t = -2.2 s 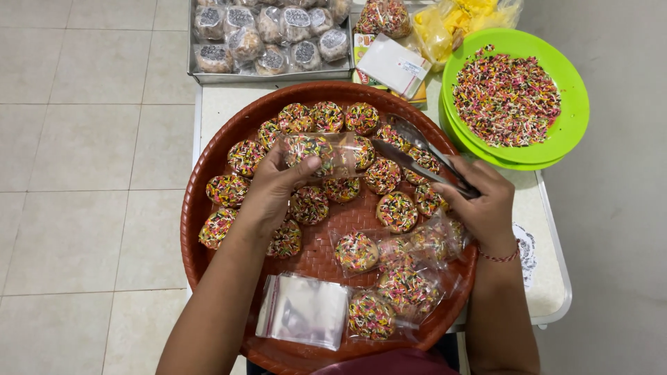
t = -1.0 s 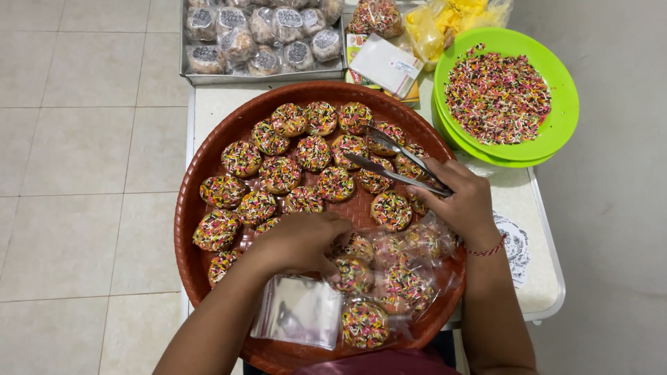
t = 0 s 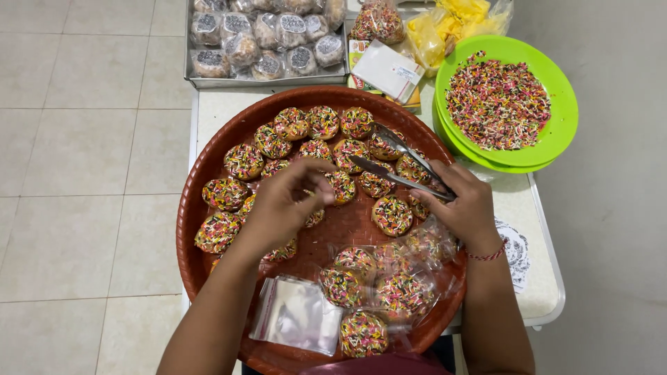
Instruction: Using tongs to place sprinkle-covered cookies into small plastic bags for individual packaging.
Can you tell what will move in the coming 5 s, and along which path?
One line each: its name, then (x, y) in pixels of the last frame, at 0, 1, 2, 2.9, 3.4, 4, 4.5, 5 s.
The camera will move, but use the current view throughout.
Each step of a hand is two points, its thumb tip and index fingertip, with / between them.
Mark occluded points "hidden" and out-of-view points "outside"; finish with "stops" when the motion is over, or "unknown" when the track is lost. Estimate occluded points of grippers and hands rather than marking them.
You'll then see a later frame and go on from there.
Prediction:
metal tongs: (403, 168) (399, 173) (335, 169) (382, 118) (385, 140) (386, 131) (339, 170) (351, 155)
small clear plastic bag: hidden hidden hidden (323, 146) (346, 185) (326, 148) (266, 125) (299, 124)
left hand: (334, 200)/(334, 166) (303, 308)/(304, 278) (292, 284)/(287, 279) (336, 159)/(319, 153) (363, 177)/(363, 182) (327, 151)/(323, 155) (283, 129)/(292, 132) (306, 136)/(310, 131)
right hand: (414, 191)/(427, 161) (410, 196)/(420, 169) (353, 188)/(356, 151) (376, 165)/(382, 149) (372, 168)/(377, 151) (403, 179)/(376, 154) (362, 183)/(363, 179) (368, 170)/(368, 168)

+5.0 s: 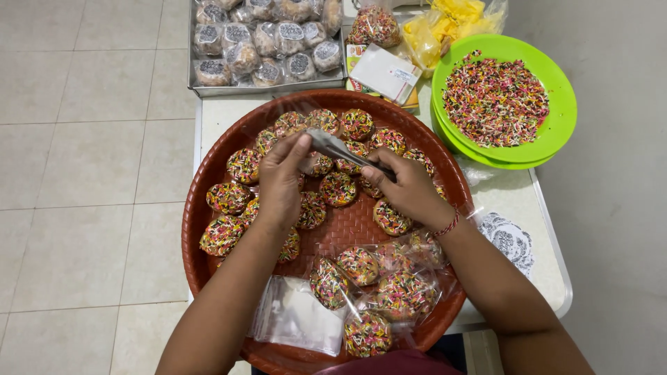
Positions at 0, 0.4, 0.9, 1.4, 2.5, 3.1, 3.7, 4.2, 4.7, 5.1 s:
metal tongs: (349, 155) (362, 136) (343, 170) (345, 154) (332, 138) (360, 135) (374, 172) (380, 169) stops
small clear plastic bag: (297, 127) (318, 135) (308, 149) (326, 148) (230, 143) (244, 140) (286, 149) (303, 142) (309, 139) (310, 137)
sprinkle-covered cookie: (292, 126) (292, 126) (292, 126) (292, 126) (292, 126) (315, 125) (317, 160) (323, 150) stops
left hand: (304, 138)/(308, 133) (340, 155)/(311, 130) (307, 141)/(300, 116) (300, 144)/(306, 116) (214, 118)/(216, 107) (225, 123)/(231, 113) (279, 131)/(278, 118) (312, 138)/(302, 123) (320, 146)/(295, 128) (318, 141)/(304, 127)
right hand: (366, 169)/(366, 168) (374, 156)/(379, 149) (350, 184)/(357, 161) (357, 177)/(366, 154) (349, 154)/(355, 127) (373, 154)/(380, 125) (393, 196)/(393, 160) (392, 190)/(397, 153) stops

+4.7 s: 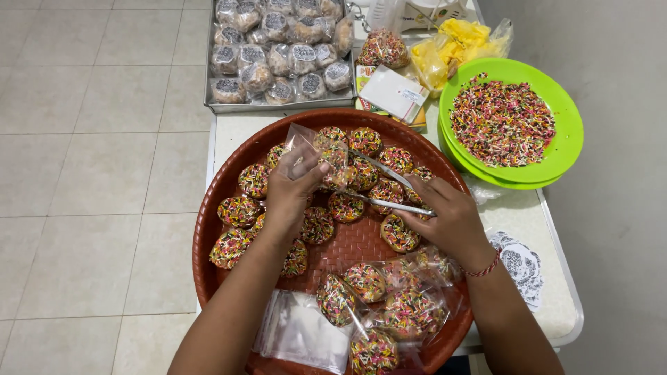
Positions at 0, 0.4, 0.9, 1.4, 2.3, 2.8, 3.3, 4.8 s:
small clear plastic bag: (316, 158) (318, 156) (318, 161) (295, 149) (310, 151) (305, 165) (306, 176) (330, 171)
sprinkle-covered cookie: (332, 170) (334, 170) (334, 172) (300, 151) (289, 160) (289, 158) hidden (328, 171)
left hand: (327, 165)/(303, 147) (325, 161)/(312, 147) (333, 168)/(313, 151) (311, 154)/(288, 139) (311, 154)/(274, 135) (335, 169)/(326, 154) (336, 175)/(342, 158) (323, 176)/(315, 161)
right hand: (398, 208)/(403, 176) (398, 207)/(405, 174) (399, 209)/(403, 177) (412, 200)/(410, 179) (412, 196)/(412, 179) (406, 208)/(405, 188) (401, 215)/(398, 194) (411, 205)/(408, 189)

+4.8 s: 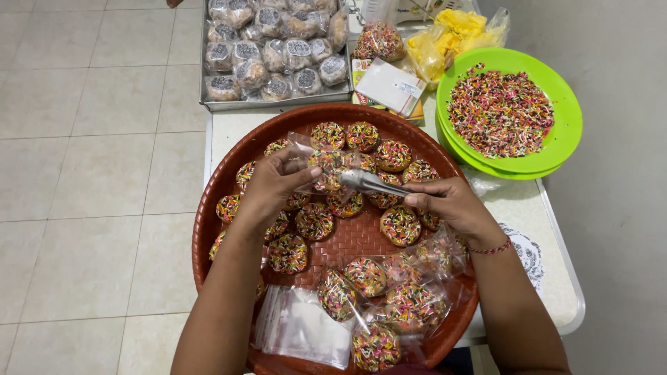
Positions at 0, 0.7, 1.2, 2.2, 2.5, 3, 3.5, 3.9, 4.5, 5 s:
metal tongs: (381, 185) (380, 187) (381, 187) (383, 185) (385, 182) (399, 168) stops
small clear plastic bag: (326, 166) (335, 173) (334, 173) (327, 171) (323, 169) (330, 181) (382, 226) (383, 272) (383, 306) (379, 305)
sprinkle-covered cookie: (324, 166) (322, 168) (321, 168) (310, 169) (306, 168) (317, 179) (369, 228) (375, 272) (376, 306) (372, 305)
left hand: (320, 171)/(312, 157) (334, 179)/(323, 154) (326, 166)/(325, 154) (326, 166)/(320, 156) (320, 163)/(314, 155) (323, 188)/(316, 164) (361, 237)/(360, 214) (367, 271)/(373, 251) (364, 313)/(378, 268) (326, 238)/(326, 237)
right hand: (408, 199)/(406, 182) (407, 202)/(403, 185) (407, 201)/(402, 183) (409, 198)/(405, 183) (408, 197)/(404, 182) (408, 185)/(410, 170) stops

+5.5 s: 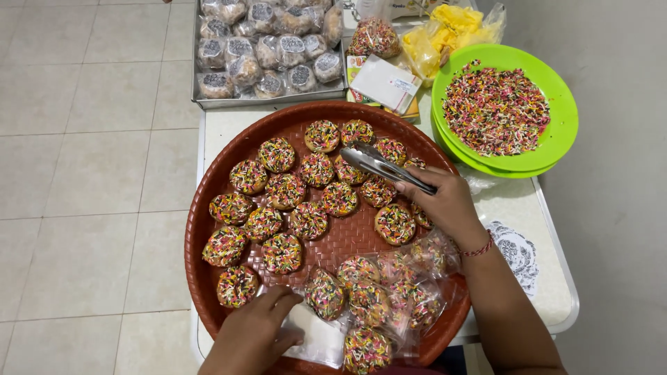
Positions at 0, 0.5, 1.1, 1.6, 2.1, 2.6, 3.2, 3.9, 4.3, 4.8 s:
metal tongs: (388, 168) (386, 169) (382, 172) (383, 171) (383, 172) (384, 171) (383, 169) (399, 143) (401, 143) (395, 150)
small clear plastic bag: hidden hidden hidden hidden hidden (292, 311) (294, 327) (314, 182) (316, 167) (305, 141)
left hand: (297, 335)/(299, 296) (293, 336)/(295, 298) (288, 320)/(293, 309) (282, 320)/(276, 311) (266, 313)/(242, 305) (290, 329)/(289, 307) (259, 309)/(255, 324) (312, 164)/(307, 169) (302, 153)/(294, 162) (301, 136)/(311, 140)
right hand: (399, 187)/(403, 169) (398, 189)/(402, 168) (395, 191)/(398, 171) (396, 191)/(398, 171) (396, 190)/(398, 171) (397, 190)/(399, 169) (397, 189)/(401, 168) (411, 168)/(412, 158) (414, 165)/(415, 156) (409, 171)/(411, 161)

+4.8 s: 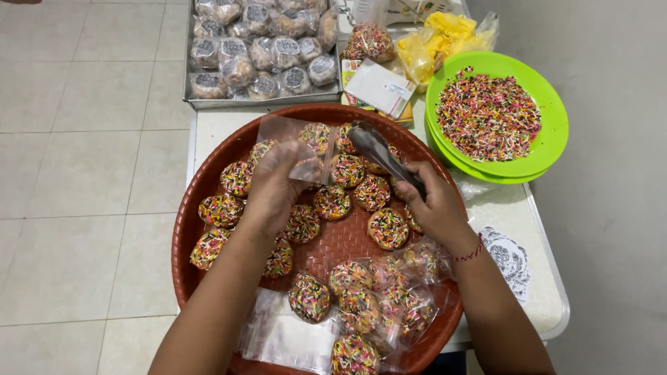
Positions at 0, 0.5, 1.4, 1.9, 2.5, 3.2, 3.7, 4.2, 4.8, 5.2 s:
metal tongs: (387, 159) (387, 165) (367, 182) (370, 178) (367, 186) (372, 174) (369, 180) (429, 174) (402, 211) (409, 204)
small clear plastic bag: (296, 149) (290, 152) (333, 175) (345, 172) (340, 179) (352, 167) (322, 168) (264, 145) (267, 151) (271, 151)
left hand: (292, 144)/(302, 148) (301, 153)/(296, 150) (342, 183)/(340, 176) (322, 161)/(333, 170) (329, 181)/(322, 167) (339, 200)/(322, 139) (321, 167)/(311, 144) (263, 143)/(248, 124) (263, 142)/(257, 125) (267, 144)/(265, 128)
right hand: (401, 180)/(403, 170) (399, 186)/(402, 174) (385, 201)/(386, 182) (386, 196)/(390, 170) (383, 202)/(385, 171) (390, 199)/(392, 164) (385, 204)/(384, 175) (435, 195)/(450, 176) (410, 233)/(427, 202) (415, 224)/(434, 199)

